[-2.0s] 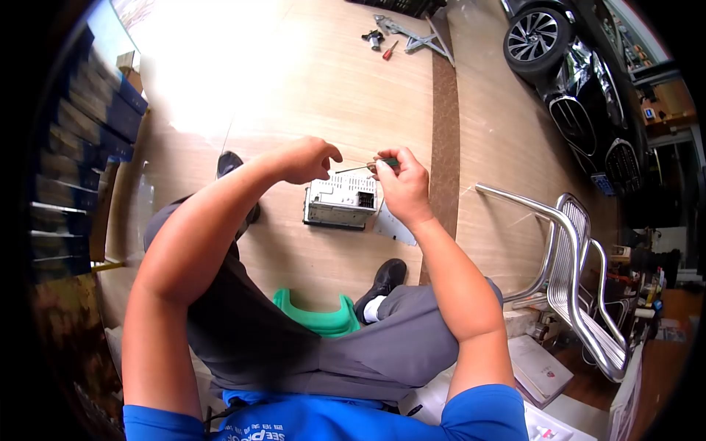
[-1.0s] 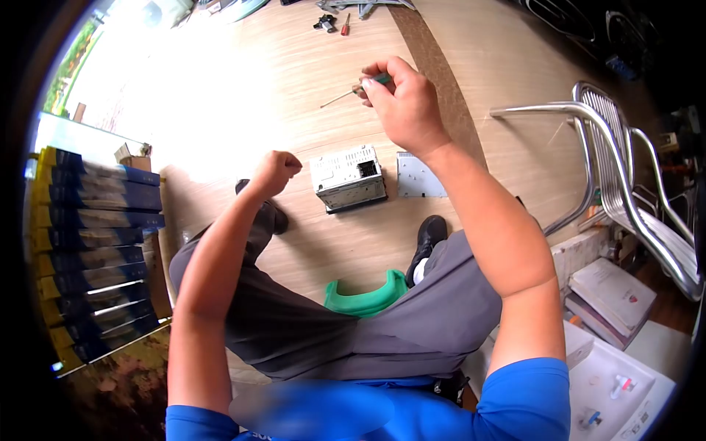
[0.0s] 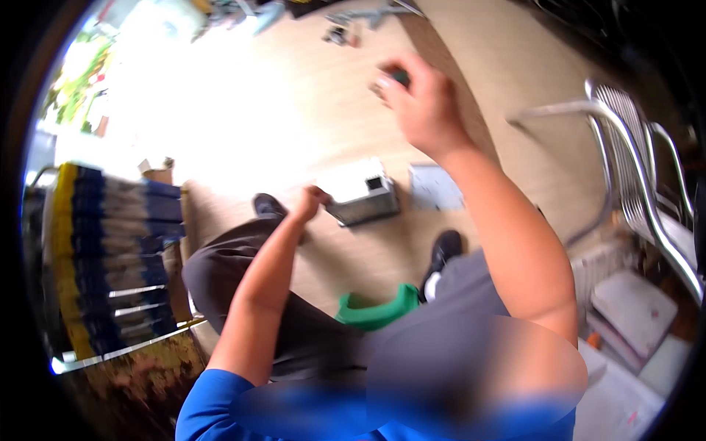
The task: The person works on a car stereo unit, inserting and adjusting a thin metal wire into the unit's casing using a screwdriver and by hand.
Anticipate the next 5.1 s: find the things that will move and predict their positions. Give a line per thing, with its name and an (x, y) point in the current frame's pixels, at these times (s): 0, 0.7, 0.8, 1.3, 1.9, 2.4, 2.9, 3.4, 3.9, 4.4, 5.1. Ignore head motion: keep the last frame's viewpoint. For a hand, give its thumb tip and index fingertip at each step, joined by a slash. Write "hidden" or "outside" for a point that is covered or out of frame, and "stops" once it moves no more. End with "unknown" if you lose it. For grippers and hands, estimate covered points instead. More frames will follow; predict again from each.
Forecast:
green-handled screwdriver: (379, 83) (359, 93) (363, 92) (362, 91) (360, 95) (355, 100) (343, 112) (326, 142) (315, 192) stops
right hand: (382, 82)/(386, 72) (369, 86)/(367, 79) (370, 86)/(369, 77) (369, 83)/(367, 76) (366, 88)/(366, 80) (363, 95)/(361, 86) (349, 105)/(348, 99) (329, 137)/(328, 130) (319, 190)/(314, 186) (323, 190)/(318, 187) unknown

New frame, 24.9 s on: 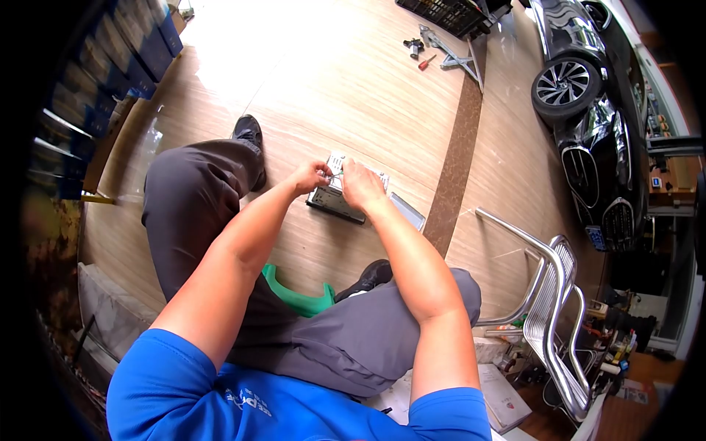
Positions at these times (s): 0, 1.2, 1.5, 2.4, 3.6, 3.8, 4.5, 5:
right hand: (348, 176)/(349, 170) (342, 173)/(352, 169) (345, 172)/(352, 171) (338, 174)/(348, 168) (336, 168)/(349, 164) (338, 169)/(348, 162) (342, 171)/(346, 165) unknown

